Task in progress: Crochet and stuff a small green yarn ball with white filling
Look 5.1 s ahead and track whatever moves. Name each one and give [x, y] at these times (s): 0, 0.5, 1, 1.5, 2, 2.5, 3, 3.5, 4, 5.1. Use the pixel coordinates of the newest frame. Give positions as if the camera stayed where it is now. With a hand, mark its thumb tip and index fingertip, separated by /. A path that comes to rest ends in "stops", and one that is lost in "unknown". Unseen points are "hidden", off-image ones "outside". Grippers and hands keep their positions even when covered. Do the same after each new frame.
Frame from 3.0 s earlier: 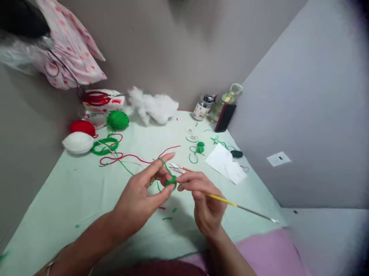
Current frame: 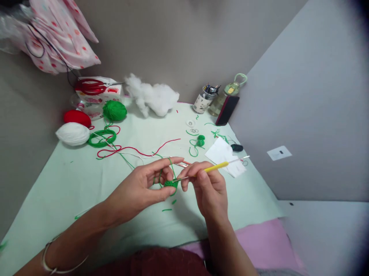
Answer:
small green crocheted ball: [171, 186] [166, 180] [171, 180] [174, 179] [171, 183] [178, 192] [176, 170] [159, 147] [165, 150] [167, 153]
yellow-handled crochet hook: [216, 167] [218, 201] [214, 198] [209, 190] [212, 167] [214, 170] [213, 138] [201, 132] [173, 143] [173, 143]
left hand: [177, 187]/[184, 161] [173, 179]/[180, 161] [177, 176]/[176, 166] [177, 172]/[175, 155] [174, 177]/[178, 170] [183, 191]/[182, 183] [187, 164]/[181, 162] [166, 135]/[166, 144] [172, 149]/[172, 144] [166, 148]/[168, 151]
right hand: [201, 170]/[189, 177] [187, 189]/[176, 188] [190, 185]/[180, 180] [182, 176]/[176, 173] [197, 166]/[188, 171] [194, 160]/[189, 157] [198, 131]/[191, 130] [195, 135]/[192, 142] [178, 141]/[178, 147] [181, 140]/[176, 146]

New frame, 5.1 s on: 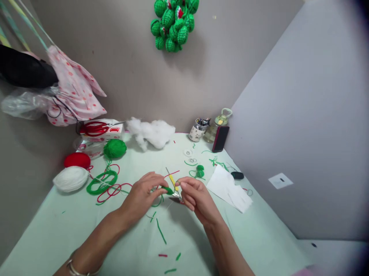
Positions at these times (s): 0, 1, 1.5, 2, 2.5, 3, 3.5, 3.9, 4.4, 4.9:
small green crocheted ball: [167, 190] [162, 178] [188, 169] [187, 171] [167, 186] [164, 196] stops
small tuft of white stuffing: hidden hidden hidden hidden hidden hidden hidden [146, 138] [130, 144] [124, 152]
loose coil of green yarn: [102, 182] [102, 182] [120, 178] [114, 181] [106, 185] stops
left hand: [166, 188]/[168, 192] [155, 179]/[159, 180] [171, 190]/[174, 195] [127, 183]/[122, 183] [163, 188]/[161, 190] [150, 168]/[151, 152] [148, 144]/[145, 139] [155, 148]/[147, 132] [132, 133]/[132, 133] [127, 137]/[125, 145]
right hand: [181, 181]/[176, 186] [191, 176]/[189, 182] [190, 174]/[184, 181] [191, 176]/[187, 188] [164, 193]/[166, 206] [166, 176]/[166, 177] [150, 145]/[145, 131] [153, 139]/[155, 130] [156, 146]/[151, 139] [156, 151]/[148, 144]

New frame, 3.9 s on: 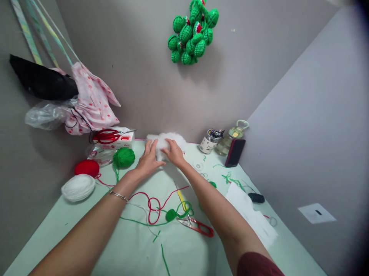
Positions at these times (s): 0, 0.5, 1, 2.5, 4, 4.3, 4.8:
small green crocheted ball: [171, 215] [171, 215] [171, 215] [174, 203] [169, 210] [171, 208] [187, 193]
small tuft of white stuffing: [155, 147] [138, 153] [132, 164] [155, 209] [150, 207] [166, 225] [167, 205]
left hand: [163, 159]/[157, 141] [141, 142]/[141, 141] [136, 147]/[134, 156] [166, 212]/[166, 210] [160, 180]/[161, 182] [175, 197]/[181, 197] [174, 198]/[175, 185]
right hand: [162, 149]/[164, 140] [164, 156]/[160, 148] [164, 163]/[157, 155] [176, 204]/[173, 205] [169, 219]/[170, 232] [174, 215]/[170, 226] [188, 200]/[187, 211]

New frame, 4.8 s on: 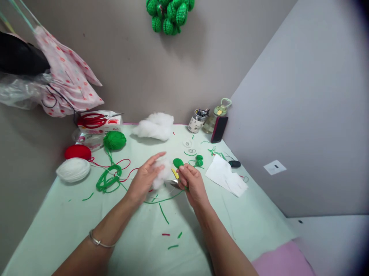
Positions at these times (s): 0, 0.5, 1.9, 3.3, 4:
small green crocheted ball: [178, 163] [172, 172] [172, 167] [169, 169] [177, 169]
small tuft of white stuffing: [161, 172] [169, 171] [168, 179] [165, 182] [168, 186]
left hand: [167, 165]/[167, 158] [170, 166]/[176, 166] [169, 174]/[168, 172] [168, 176]/[164, 171] [172, 173]/[173, 172]
right hand: [179, 166]/[178, 175] [174, 172]/[174, 181] [178, 182]/[176, 185] [172, 178]/[174, 183] [175, 178]/[182, 182]

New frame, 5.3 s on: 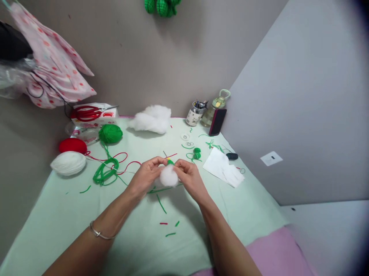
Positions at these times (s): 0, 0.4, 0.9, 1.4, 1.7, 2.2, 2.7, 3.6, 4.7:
small tuft of white stuffing: [168, 176] [164, 176] [165, 175] [166, 176] [163, 177] [165, 175] [160, 175] [163, 175] [159, 175]
left hand: [171, 167]/[167, 166] [169, 165]/[161, 166] [168, 168]/[163, 167] [168, 164]/[165, 166] [168, 167]/[160, 167] [170, 168]/[165, 165] [164, 164]/[159, 164] [168, 163]/[164, 165] [166, 165]/[158, 164]
right hand: [172, 166]/[177, 174] [167, 173]/[172, 176] [170, 170]/[174, 176] [173, 169]/[178, 174] [169, 170]/[172, 177] [172, 168]/[177, 175] [166, 171]/[167, 176] [170, 169]/[174, 174] [165, 171]/[167, 178]

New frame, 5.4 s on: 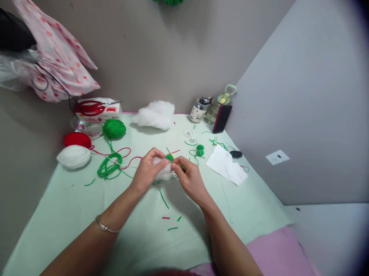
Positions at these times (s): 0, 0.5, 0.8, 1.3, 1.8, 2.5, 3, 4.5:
right hand: [173, 165]/[174, 172] [176, 163]/[180, 170] [177, 163]/[180, 171] [170, 168]/[172, 173] [172, 168]/[173, 175] [173, 164]/[173, 162] [175, 161]/[180, 170] [173, 167]/[176, 171]

